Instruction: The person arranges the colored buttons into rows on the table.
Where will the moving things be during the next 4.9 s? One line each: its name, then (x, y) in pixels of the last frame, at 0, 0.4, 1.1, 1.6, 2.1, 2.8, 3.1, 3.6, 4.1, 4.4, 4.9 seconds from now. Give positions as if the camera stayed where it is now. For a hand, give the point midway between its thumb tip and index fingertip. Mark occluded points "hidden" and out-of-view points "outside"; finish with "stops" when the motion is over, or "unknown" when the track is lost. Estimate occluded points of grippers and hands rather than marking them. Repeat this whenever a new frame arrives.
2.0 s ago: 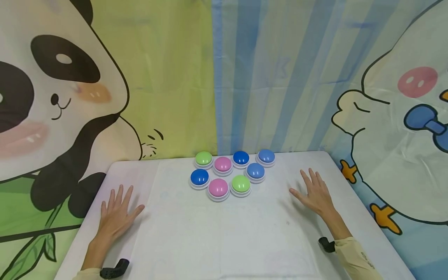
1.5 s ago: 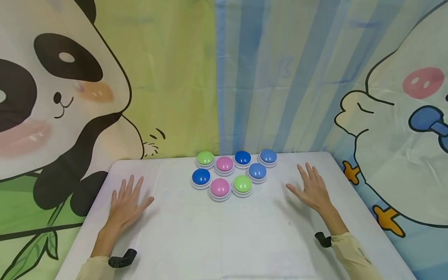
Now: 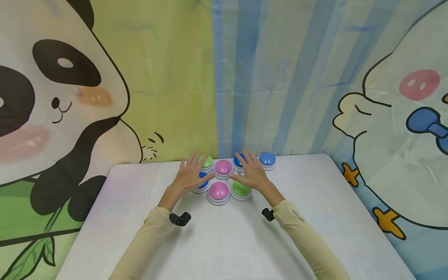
pink dome button: (223, 168) (223, 168) (223, 168) (223, 168) (223, 167) (221, 161) (219, 162) (214, 166) (201, 175) (191, 180) (185, 185)
left hand: (209, 165) (220, 162) (224, 164) (222, 167) (221, 170) (220, 164) (218, 165) (213, 168) (198, 177) (189, 183) (182, 188)
right hand: (231, 165) (226, 164) (222, 167) (222, 169) (223, 170) (221, 163) (219, 163) (215, 167) (202, 175) (193, 181) (186, 186)

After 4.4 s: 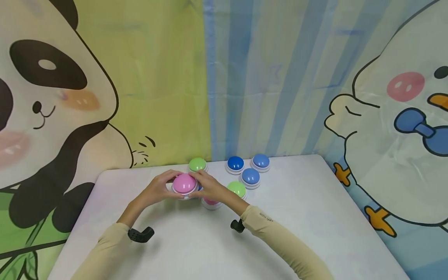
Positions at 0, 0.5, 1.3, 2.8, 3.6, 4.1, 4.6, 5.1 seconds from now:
pink dome button: (184, 184) (178, 190) (180, 222) (178, 234) stops
left hand: (182, 187) (175, 193) (177, 226) (178, 236) (178, 236) (175, 230) (172, 193) (185, 162)
right hand: (186, 185) (179, 191) (180, 225) (180, 237) (180, 236) (185, 231) (186, 202) (202, 165)

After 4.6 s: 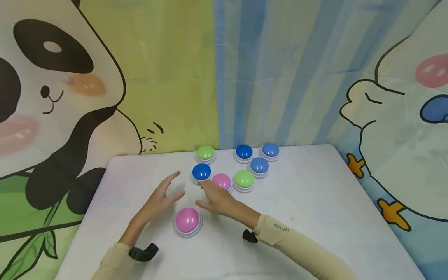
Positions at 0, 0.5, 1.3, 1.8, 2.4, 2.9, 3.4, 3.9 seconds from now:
green dome button: (205, 153) (205, 153) (205, 153) (206, 153) (214, 149) (221, 150) (224, 157) (228, 178)
left hand: (180, 181) (193, 151) (201, 154) (201, 154) (209, 151) (216, 151) (218, 159) (223, 179)
right hand: (194, 191) (210, 154) (208, 153) (208, 155) (216, 151) (223, 153) (225, 162) (229, 182)

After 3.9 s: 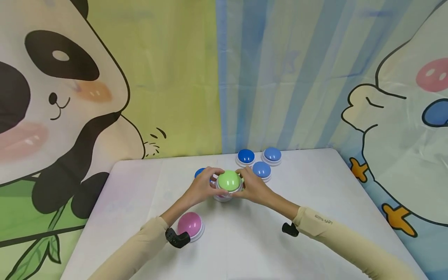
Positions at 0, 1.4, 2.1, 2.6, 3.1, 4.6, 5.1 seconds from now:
green dome button: (229, 181) (232, 214) (232, 217) stops
left hand: (224, 183) (230, 216) (229, 219) (230, 222) (230, 223) (227, 204) (202, 177)
right hand: (231, 186) (234, 219) (235, 222) (234, 224) (233, 225) (233, 203) (210, 180)

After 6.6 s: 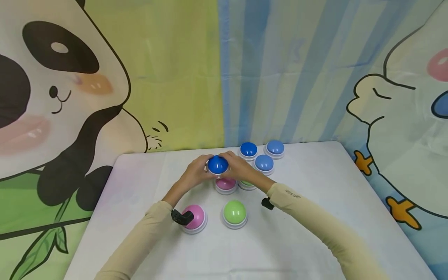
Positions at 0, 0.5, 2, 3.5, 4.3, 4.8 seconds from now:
dark blue dome button: (218, 165) (240, 170) (279, 205) (281, 215) (280, 218) (280, 218)
left hand: (214, 166) (235, 172) (275, 208) (277, 218) (233, 179) (226, 184)
right hand: (217, 167) (239, 172) (276, 209) (276, 217) (243, 189) (222, 183)

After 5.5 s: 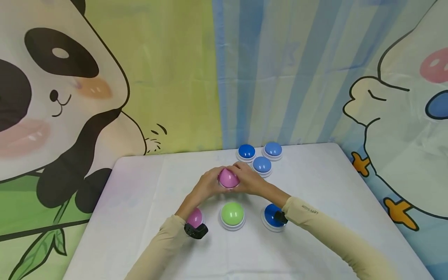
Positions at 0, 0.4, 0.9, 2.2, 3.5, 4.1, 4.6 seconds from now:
pink dome button: (229, 178) (238, 181) (251, 198) (310, 199) (314, 218) stops
left hand: (228, 179) (236, 182) (250, 199) (306, 202) (311, 221) (297, 198) (260, 178)
right hand: (224, 181) (234, 184) (248, 201) (306, 202) (309, 219) (303, 204) (286, 194)

